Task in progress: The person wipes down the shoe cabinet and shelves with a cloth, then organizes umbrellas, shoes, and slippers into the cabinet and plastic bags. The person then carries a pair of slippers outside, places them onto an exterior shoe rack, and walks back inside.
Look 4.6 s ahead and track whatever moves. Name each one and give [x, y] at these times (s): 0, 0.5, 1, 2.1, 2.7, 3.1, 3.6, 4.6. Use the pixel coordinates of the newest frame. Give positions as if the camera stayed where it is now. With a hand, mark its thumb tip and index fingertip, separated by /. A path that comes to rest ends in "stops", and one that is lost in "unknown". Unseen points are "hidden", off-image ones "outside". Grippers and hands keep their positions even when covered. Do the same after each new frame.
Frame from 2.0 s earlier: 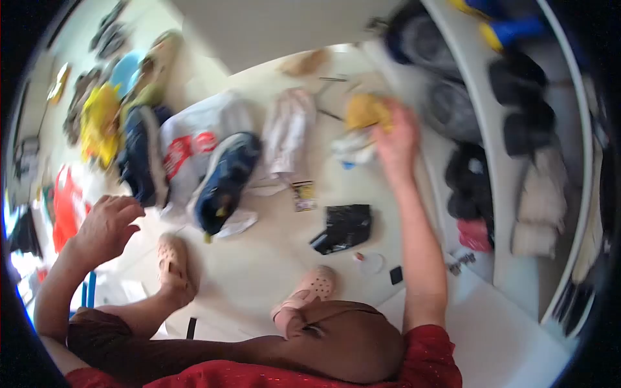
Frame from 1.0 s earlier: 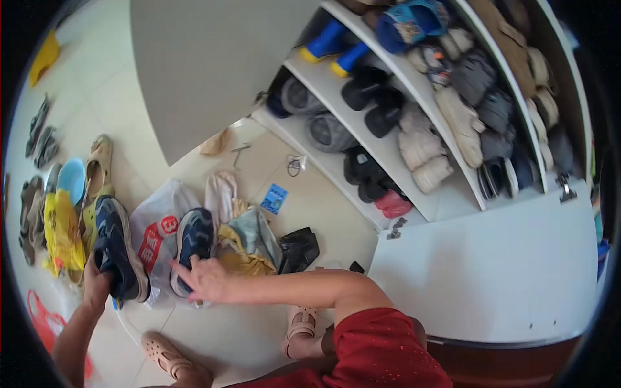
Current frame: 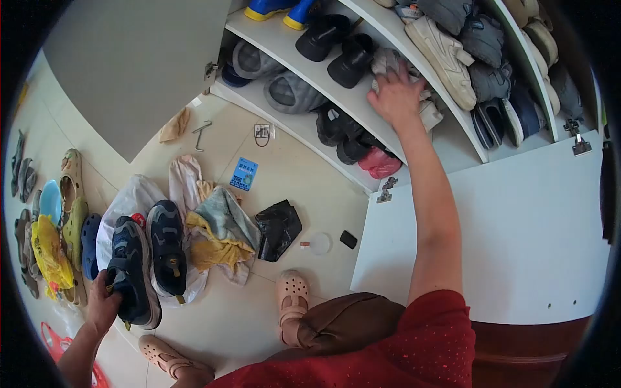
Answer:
navy sneaker: [132, 272] [140, 268] [148, 265] [144, 268] [147, 255] [162, 263] [136, 270] [136, 270]
white sneaker: [393, 73] [414, 97] [411, 107] stops
black shoe: [323, 37] [323, 37] [322, 38] [346, 56] stops
black shoe: [352, 60] [352, 60] [344, 70] [380, 82] stops
blue rain boot: [301, 12] [301, 12] [301, 12] outside [294, 78] [269, 107] [189, 157] [123, 136]
blue rain boot: [267, 7] [267, 7] [267, 7] outside [257, 51] [227, 78] [141, 135] [152, 173]
left hand: [116, 295]/[112, 271] [125, 294]/[124, 272] [130, 288]/[129, 266] [132, 298]/[127, 274] [129, 285]/[125, 260] [140, 291]/[139, 259] [100, 164]/[110, 159] [99, 167]/[112, 172]
right hand: [374, 91]/[383, 72] [385, 97]/[392, 91] [316, 49]/[337, 38] outside [332, 54]/[328, 34] [313, 83]/[300, 55] [215, 126]/[195, 87] [181, 211]/[164, 178]

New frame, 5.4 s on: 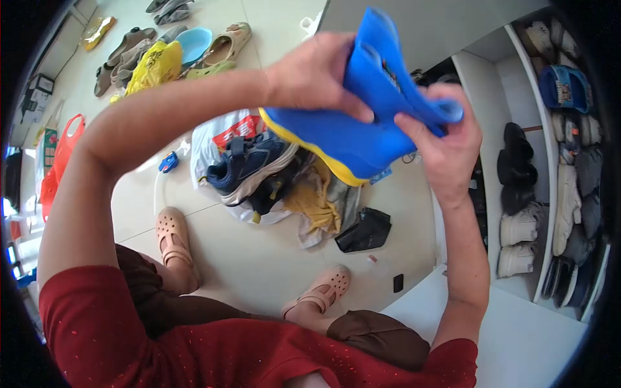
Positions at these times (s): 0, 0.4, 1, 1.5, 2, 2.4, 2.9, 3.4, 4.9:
navy sneaker: [252, 165] [252, 165] [267, 154] [506, 103] [493, 77] [495, 100] [494, 62] [487, 64] [487, 64]
navy sneaker: [276, 189] [276, 189] [276, 189] [276, 189] [276, 189] [276, 189] [276, 189] [288, 163] [487, 86]
blue rain boot: [427, 112] [104, 124] [131, 175] [120, 176] [121, 176] [119, 179] [118, 176] [107, 184] [107, 184]
blue rain boot: [349, 121] [132, 119] [128, 157] [123, 150] stops
white plastic bag with red logo: [225, 141] [225, 141] [225, 141] [225, 141] [225, 141] [225, 141] [225, 141] [225, 141] [232, 155]
yellow plastic bag: [155, 66] [155, 66] [155, 66] [155, 66] [155, 66] [155, 66] [155, 66] [155, 66] [96, 79]
left hand: [361, 119]/[369, 66] [124, 108]/[125, 89] [121, 162]/[124, 147] [103, 162]/[106, 153] [99, 187]/[103, 161] [95, 190]/[100, 160] [107, 198]/[96, 170] [105, 131]/[109, 102] [77, 87]/[81, 71]
right hand: [400, 119]/[420, 97] [346, 141]/[352, 121] [303, 132]/[314, 108] [507, 123]/[500, 135] [484, 89]/[500, 108] [505, 125]/[522, 115] [510, 71]/[526, 73] [301, 162]/[298, 139] [240, 145]/[225, 120]

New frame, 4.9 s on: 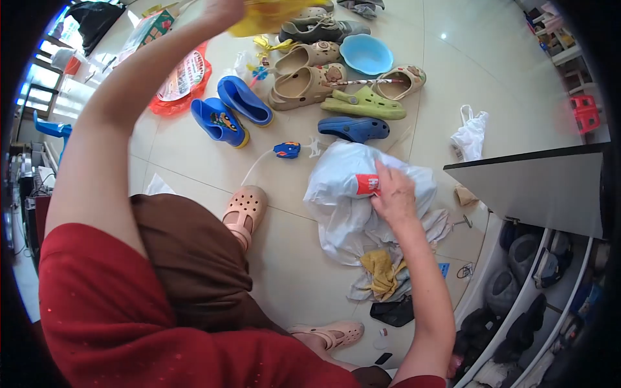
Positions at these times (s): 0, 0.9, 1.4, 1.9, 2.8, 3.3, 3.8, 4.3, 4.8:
white plastic bag with red logo: [361, 199] [321, 251] stops
yellow plastic bag: [272, 14] [193, 61] stops
blue clog: [354, 128] [354, 138] [244, 169] stops
beige clog with colourful charms: [399, 83] [399, 83] [399, 83] [399, 83] [449, 130] [456, 149] [440, 115] [473, 192] [523, 340]
beige clog with colourful charms: [307, 86] [307, 86] [307, 86] [314, 86] [323, 100] [329, 95] [397, 147] [516, 206] [524, 312]
red and white patterned stick: [367, 82] [367, 82] [367, 82] [365, 82] [343, 161] [313, 153] stops
left hand: [241, 2]/outside [328, 127]/[344, 117] [281, 125]/[285, 123] [302, 85]/[309, 70] [342, 173]/[345, 160] [324, 103]/[326, 85] [409, 113]/[404, 109] [440, 223]/[442, 192] [512, 299]/[514, 279]
right hand: [374, 196]/[378, 167] [329, 236]/[330, 205] [384, 179]/[399, 155] [383, 121]/[399, 104] [437, 160]/[446, 162] [457, 178]/[460, 181] [415, 172]/[461, 156] [446, 267]/[488, 220] [512, 351]/[516, 347]

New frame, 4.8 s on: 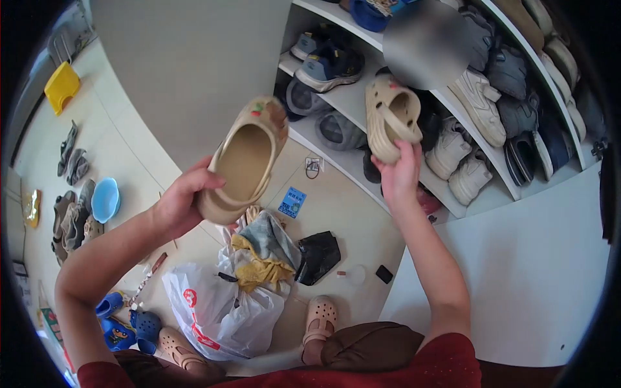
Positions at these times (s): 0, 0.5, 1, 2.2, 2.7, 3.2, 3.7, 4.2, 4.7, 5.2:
navy sneaker: [330, 68] [330, 68] [341, 63] [336, 70] stops
beige clog with colourful charms: [391, 116] [384, 97] [380, 93] [374, 73] [374, 78] [374, 82] stops
beige clog with colourful charms: [243, 160] [366, 80] [383, 63] hidden hidden hidden [373, 55] stops
beige clog with round cartoon badge: [92, 231] [92, 231] [92, 231] [92, 231] [94, 235] [98, 232] [139, 203] [174, 222] [172, 221] [142, 221]
plain beige clog: [69, 227] [69, 227] [69, 227] [69, 227] [69, 227] [69, 216] [93, 238] [122, 260] [121, 266] [121, 266]
left hand: [222, 180]/[239, 154] [344, 65]/[354, 75] [335, 85]/[335, 56] [136, 284]/[134, 277] [101, 238]/[101, 246] [61, 234]/[59, 227] [52, 243]/[51, 244] [124, 292]/[122, 285] [119, 305]/[114, 300] [155, 330]/[153, 326]
right hand: [397, 137]/[401, 127] [370, 114]/[393, 107] [360, 110]/[385, 69] [371, 91]/[388, 60] [158, 239]/[142, 216] [93, 237]/[100, 218] [143, 215]/[146, 193] [183, 229]/[184, 212] [173, 218]/[175, 216] [151, 246]/[153, 244]

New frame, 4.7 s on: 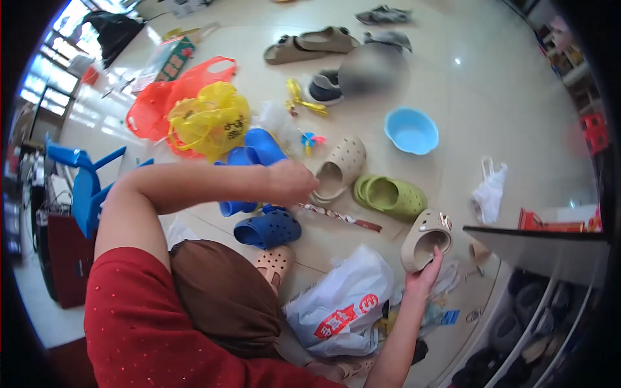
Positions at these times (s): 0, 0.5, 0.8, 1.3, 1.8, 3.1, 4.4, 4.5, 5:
beige clog with round cartoon badge: [427, 241] [411, 196] [420, 268] [396, 316] [408, 306] [411, 240] [309, 155] [312, 154] [342, 206]
plain beige clog: [338, 169] [338, 169] [338, 169] [338, 169] [338, 169] [338, 169] [340, 182] [357, 186] [374, 227]
left hand: [303, 203]/[303, 191] [302, 267]/[304, 262] [326, 248]/[337, 242] [318, 255]/[328, 250] [330, 259]/[340, 253] [313, 218]/[319, 207] [296, 161]/[284, 135] [300, 164]/[290, 139] [338, 221]/[320, 184]
right hand: [434, 247]/[429, 238] [392, 221]/[391, 218] [420, 278]/[432, 255] [390, 321]/[407, 302] [404, 315]/[425, 289] [412, 254]/[430, 236] [332, 222]/[340, 217] [336, 223]/[347, 224] [347, 266]/[364, 243]

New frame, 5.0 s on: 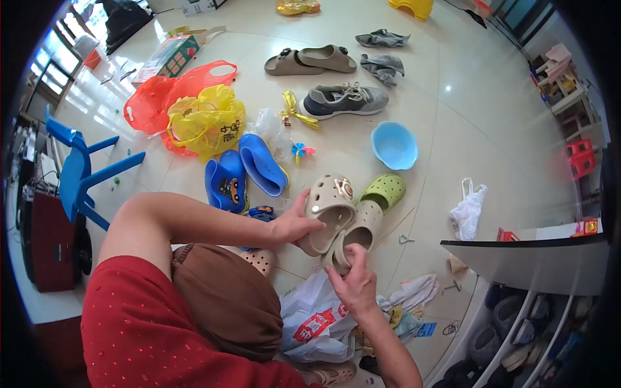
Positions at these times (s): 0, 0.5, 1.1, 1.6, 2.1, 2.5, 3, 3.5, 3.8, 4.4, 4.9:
blue rain boot: [263, 165] [263, 165] [263, 165] [263, 165] [263, 165] [263, 165] [263, 165] [264, 169] [241, 164] [264, 184] [264, 184]
green clog: [383, 193] [383, 193] [383, 193] [383, 193] [383, 193] [376, 200] [320, 158] stops
beige clog with round cartoon badge: [327, 211] [331, 226] [385, 267] [476, 347] [417, 343] [415, 344] [413, 341] [412, 341] [412, 337] stops
plain beige clog: [356, 235] [362, 238] [399, 269] [471, 372] [419, 360] [421, 359] [401, 362] [396, 361] [400, 360] [401, 363] [414, 360]
left hand: [323, 225]/[308, 191] [330, 243]/[315, 217] [345, 239]/[348, 249] [348, 271]/[347, 265] [349, 292]/[356, 286] [346, 224]/[360, 212] [282, 124]/[289, 107] [269, 162]/[260, 143] [234, 158]/[247, 143] [311, 169]/[326, 155] [323, 198]/[342, 187]
right hand: [330, 268]/[346, 246] [328, 276]/[334, 263] [368, 301]/[380, 297] [442, 368]/[448, 372] [388, 365]/[398, 359] [403, 366]/[414, 359] [405, 364]/[412, 360] [402, 358]/[409, 354] [402, 356]/[408, 353] [408, 356]/[416, 360] [381, 356]/[399, 354]

